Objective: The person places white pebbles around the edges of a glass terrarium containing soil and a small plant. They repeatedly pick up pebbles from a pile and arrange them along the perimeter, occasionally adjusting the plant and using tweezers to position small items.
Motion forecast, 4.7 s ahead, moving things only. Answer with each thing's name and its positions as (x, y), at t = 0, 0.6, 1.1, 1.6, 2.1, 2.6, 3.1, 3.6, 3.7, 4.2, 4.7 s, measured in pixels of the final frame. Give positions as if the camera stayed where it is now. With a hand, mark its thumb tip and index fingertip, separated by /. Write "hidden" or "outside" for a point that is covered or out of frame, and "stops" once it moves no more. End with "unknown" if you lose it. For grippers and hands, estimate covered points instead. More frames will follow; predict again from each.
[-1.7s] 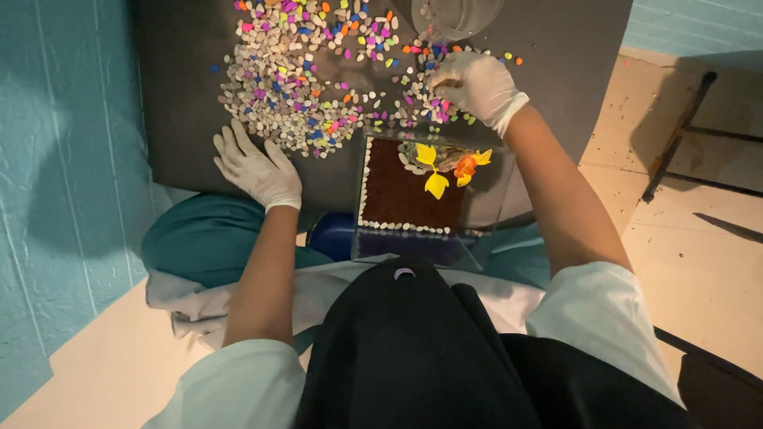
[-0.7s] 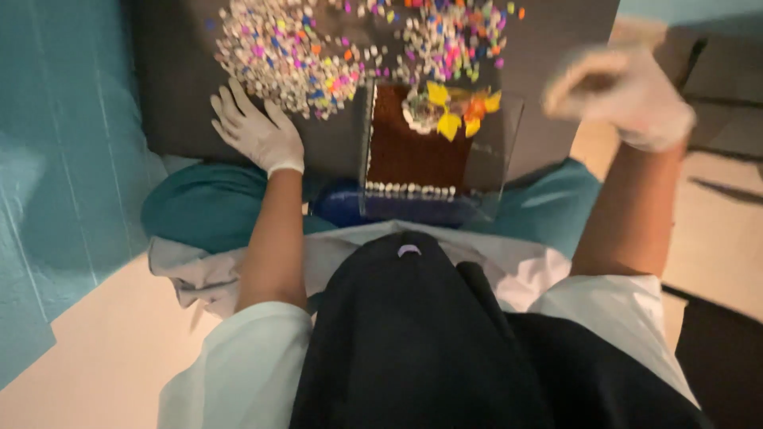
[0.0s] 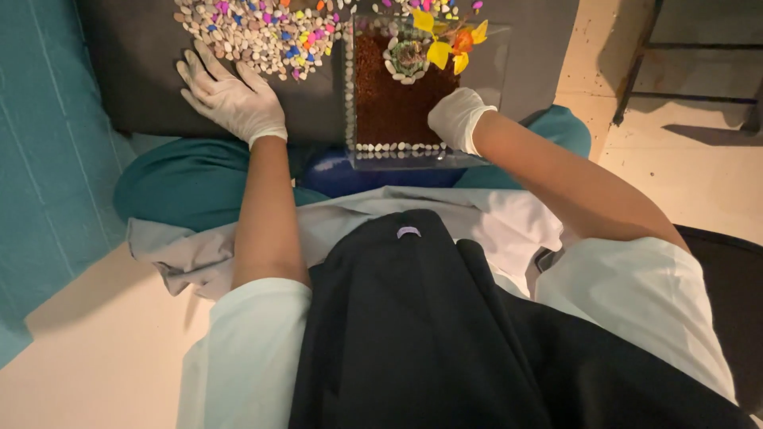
left hand: (239, 60)/(195, 45) (239, 59)/(196, 43) (232, 67)/(186, 49) (249, 51)/(241, 47) (245, 45)/(237, 39) (431, 138)/(432, 135) (441, 123)/(447, 128) (439, 129)/(434, 136) (436, 135)/(434, 138) (466, 133)/(463, 145) (261, 43)/(262, 32)
right hand: (457, 128)/(455, 133) (459, 126)/(452, 137) (460, 118)/(454, 124) (436, 130)/(437, 127) (432, 133)/(435, 130) (538, 84)/(535, 81) (530, 86)/(526, 83) (534, 82)/(528, 79) (534, 83)/(528, 79) (524, 82)/(520, 81) (501, 85)/(498, 85)

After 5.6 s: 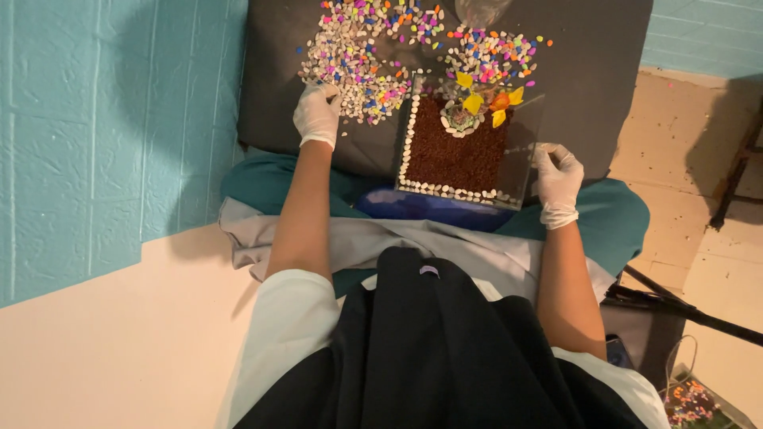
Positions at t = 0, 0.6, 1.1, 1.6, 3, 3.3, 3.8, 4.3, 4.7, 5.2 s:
small white pebble: hidden (405, 119) (470, 152) hidden hidden hidden hidden hidden hidden hidden
large pile of white and colored pebbles: (355, 64) (355, 64) (355, 64) (355, 64) (355, 64) (355, 64) (351, 53) stops
left hand: (340, 98)/(338, 95) (405, 116)/(405, 111) (468, 155)/(469, 151) (490, 171)/(492, 180) (464, 168)/(451, 184) (340, 66)/(348, 59) (384, 69)/(368, 31) (397, 42)/outside (389, 41)/(373, 2) (383, 53)/(375, 14)
right hand: (538, 148)/(535, 147) (533, 143)/(535, 136) (468, 162)/(475, 151) (565, 146)/(568, 142) (515, 149)/(512, 151) (505, 128)/(497, 132) (495, 42)/(483, 38) (485, 67)/(466, 57) (504, 62)/(499, 31) (489, 82)/(492, 41)

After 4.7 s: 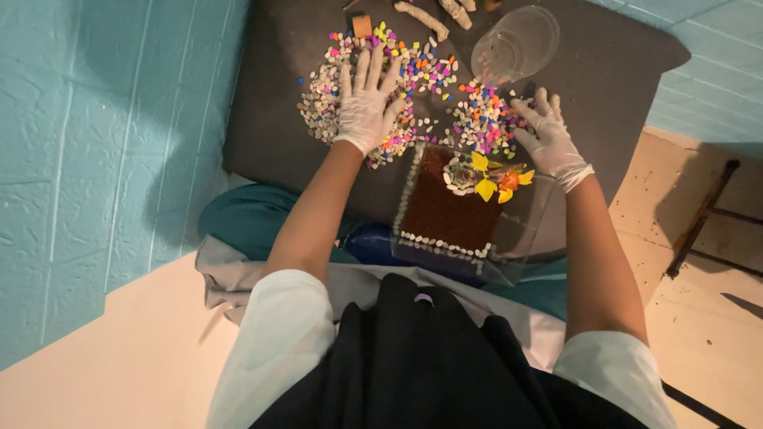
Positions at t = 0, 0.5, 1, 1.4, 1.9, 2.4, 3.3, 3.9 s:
small white pebble: hidden hidden hidden hidden (433, 193) (467, 249) hidden hidden
left hand: (401, 93)/(390, 51) (393, 103)/(390, 63) (388, 73)/(408, 52) (381, 61)/(393, 49) (430, 187)/(426, 171) (463, 246)/(468, 224) (456, 240)/(468, 229) (451, 241)/(461, 233)
right hand: (516, 131)/(514, 99) (497, 144)/(504, 103) (500, 140)/(506, 102) (549, 143)/(563, 117) (522, 219)/(530, 211) (463, 254)/(469, 237) (486, 221)/(485, 226) (489, 225)/(489, 225)

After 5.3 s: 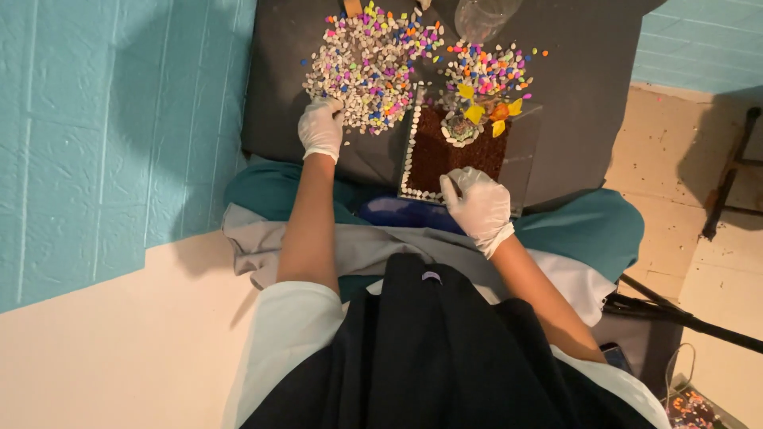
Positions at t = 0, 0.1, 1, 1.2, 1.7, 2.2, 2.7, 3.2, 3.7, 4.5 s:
small white pebble: hidden hidden hidden hidden hidden hidden hidden hidden (336, 107) (432, 146)
left hand: (343, 115)/(340, 110) (344, 116)/(341, 110) (453, 172)/(448, 162) (453, 172)/(452, 158) (451, 171)/(452, 159) (449, 170)/(450, 161) (339, 117)/(344, 110) (332, 104)/(335, 102) (337, 107)/(336, 108) (430, 151)/(428, 144)
right hand: (442, 179)/(450, 182) (442, 180)/(449, 183) (456, 168)/(454, 158) (485, 174)/(489, 171) (503, 162)/(500, 163) (502, 162)/(499, 167) (461, 184)/(467, 186) (452, 175)/(451, 174) (452, 174)/(450, 174) (433, 154)/(436, 140)

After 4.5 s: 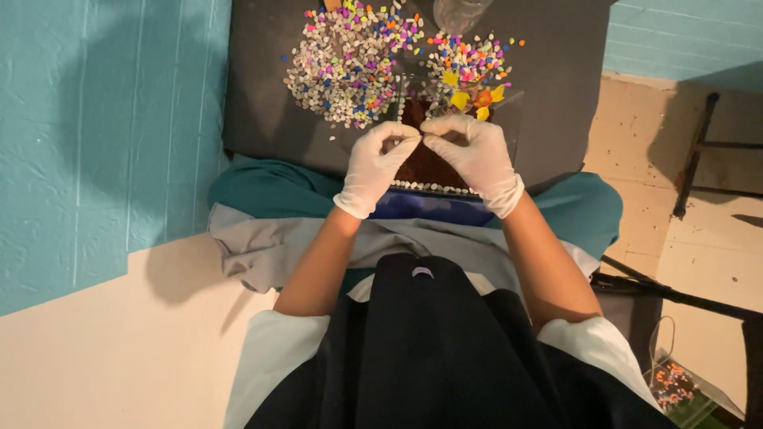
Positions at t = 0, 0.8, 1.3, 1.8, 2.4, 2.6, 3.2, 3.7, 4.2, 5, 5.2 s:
left hand: (419, 139)/(417, 132) (437, 155)/(432, 157) (436, 156)/(433, 156) (322, 113)/(320, 108) (338, 113)/(333, 108) (343, 111)/(338, 107) (342, 111)/(338, 107) (410, 135)/(405, 121) (440, 155)/(443, 145) stops
right hand: (423, 141)/(425, 127) (491, 148)/(488, 149) (482, 149)/(484, 150) (446, 168)/(449, 164) (444, 162)/(446, 160) (445, 162)/(448, 160) (445, 161)/(448, 160) (425, 143)/(426, 130) (472, 153)/(469, 150) (490, 137)/(485, 143) (486, 139)/(484, 143)

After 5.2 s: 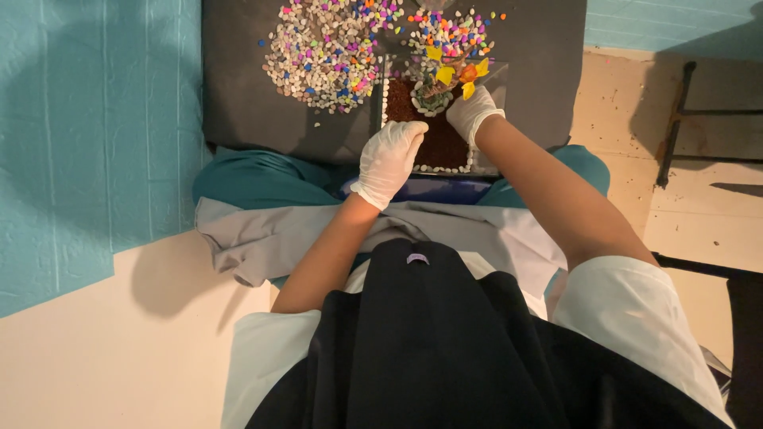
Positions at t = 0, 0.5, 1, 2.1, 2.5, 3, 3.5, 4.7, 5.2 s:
left hand: (422, 134)/(424, 127) (428, 128)/(431, 123) (431, 132)/(438, 129) (318, 91)/(303, 74) (299, 89)/(270, 77) (299, 81)/(271, 73) (301, 87)/(272, 74) (280, 94)/(284, 89) (299, 91)/(296, 86)
right hand: (467, 116)/(466, 122) (437, 141)/(443, 147) (449, 141)/(454, 157) (436, 141)/(441, 152) (555, 38)/(543, 49) (484, 16)/(475, 14) (455, 44)/(460, 40) (552, 136)/(554, 130) (540, 142)/(550, 133)

